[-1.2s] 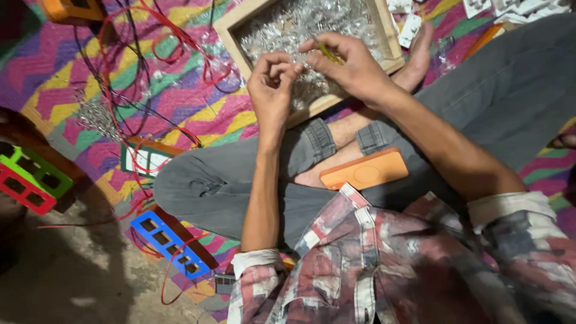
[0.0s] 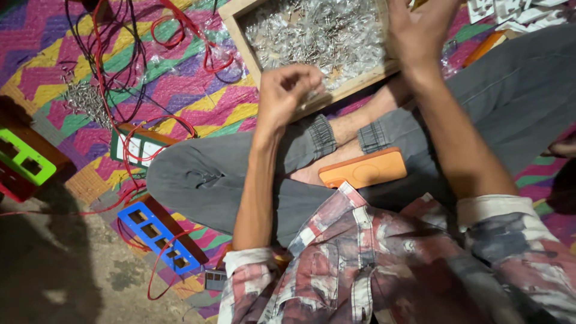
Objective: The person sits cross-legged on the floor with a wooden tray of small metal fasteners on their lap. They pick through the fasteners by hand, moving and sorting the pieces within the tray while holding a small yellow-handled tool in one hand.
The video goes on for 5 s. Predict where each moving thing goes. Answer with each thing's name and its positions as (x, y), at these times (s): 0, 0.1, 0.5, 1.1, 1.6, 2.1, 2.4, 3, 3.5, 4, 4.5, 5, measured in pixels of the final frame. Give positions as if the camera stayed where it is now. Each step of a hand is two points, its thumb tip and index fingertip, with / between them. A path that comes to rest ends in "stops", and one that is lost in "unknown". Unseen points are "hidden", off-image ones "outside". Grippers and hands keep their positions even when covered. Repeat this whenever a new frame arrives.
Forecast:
small yellow-handled screwdriver: (404, 10) (410, 6) (291, 105) (338, 56) (336, 55) (347, 45) (306, 75) (320, 55) (329, 49) (324, 53) (326, 49) (345, 33)
small clear plastic screw packet: (317, 88) (315, 68) (313, 70) (308, 63) (307, 64) (283, 54) hidden hidden hidden hidden hidden hidden
left hand: (313, 78)/(319, 77) (310, 67)/(313, 61) (306, 65)/(308, 61) (304, 61)/(304, 60) (300, 64)/(301, 66) (282, 51)/(282, 54) (281, 51)/(261, 30) (287, 49)/(282, 41) (214, 48)/(203, 38) (276, 47)/(271, 18) (274, 40)/outside (191, 35)/(127, 41)

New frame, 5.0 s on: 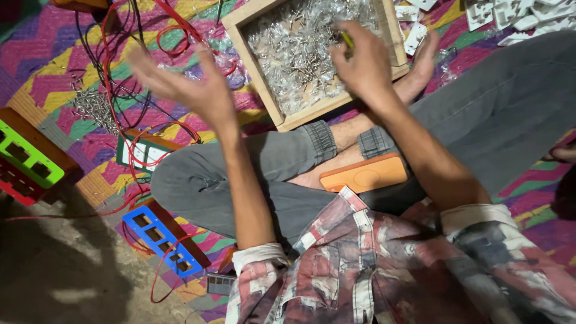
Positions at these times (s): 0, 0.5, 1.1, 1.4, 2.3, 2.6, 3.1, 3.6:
small yellow-handled screwdriver: (346, 40) (340, 41) (359, 33) (353, 41) (353, 51) (353, 54) (339, 53) (347, 53)
small clear plastic screw packet: hidden hidden (328, 45) (324, 55) (313, 60) (321, 61) (321, 67) (317, 61)
left hand: (196, 43)/(133, 50) (282, 47)/(272, 37) (320, 56)/(316, 41) (316, 58)/(318, 58) (315, 62)/(311, 50) (319, 68)/(311, 51) (316, 66)/(297, 57) (316, 63)/(301, 54)
right hand: (333, 48)/(336, 32) (328, 50)/(337, 43) (335, 45)/(335, 33) (331, 56)/(331, 46) outside (327, 62)/(323, 44) (324, 68)/(330, 59) (325, 61)/(327, 56)

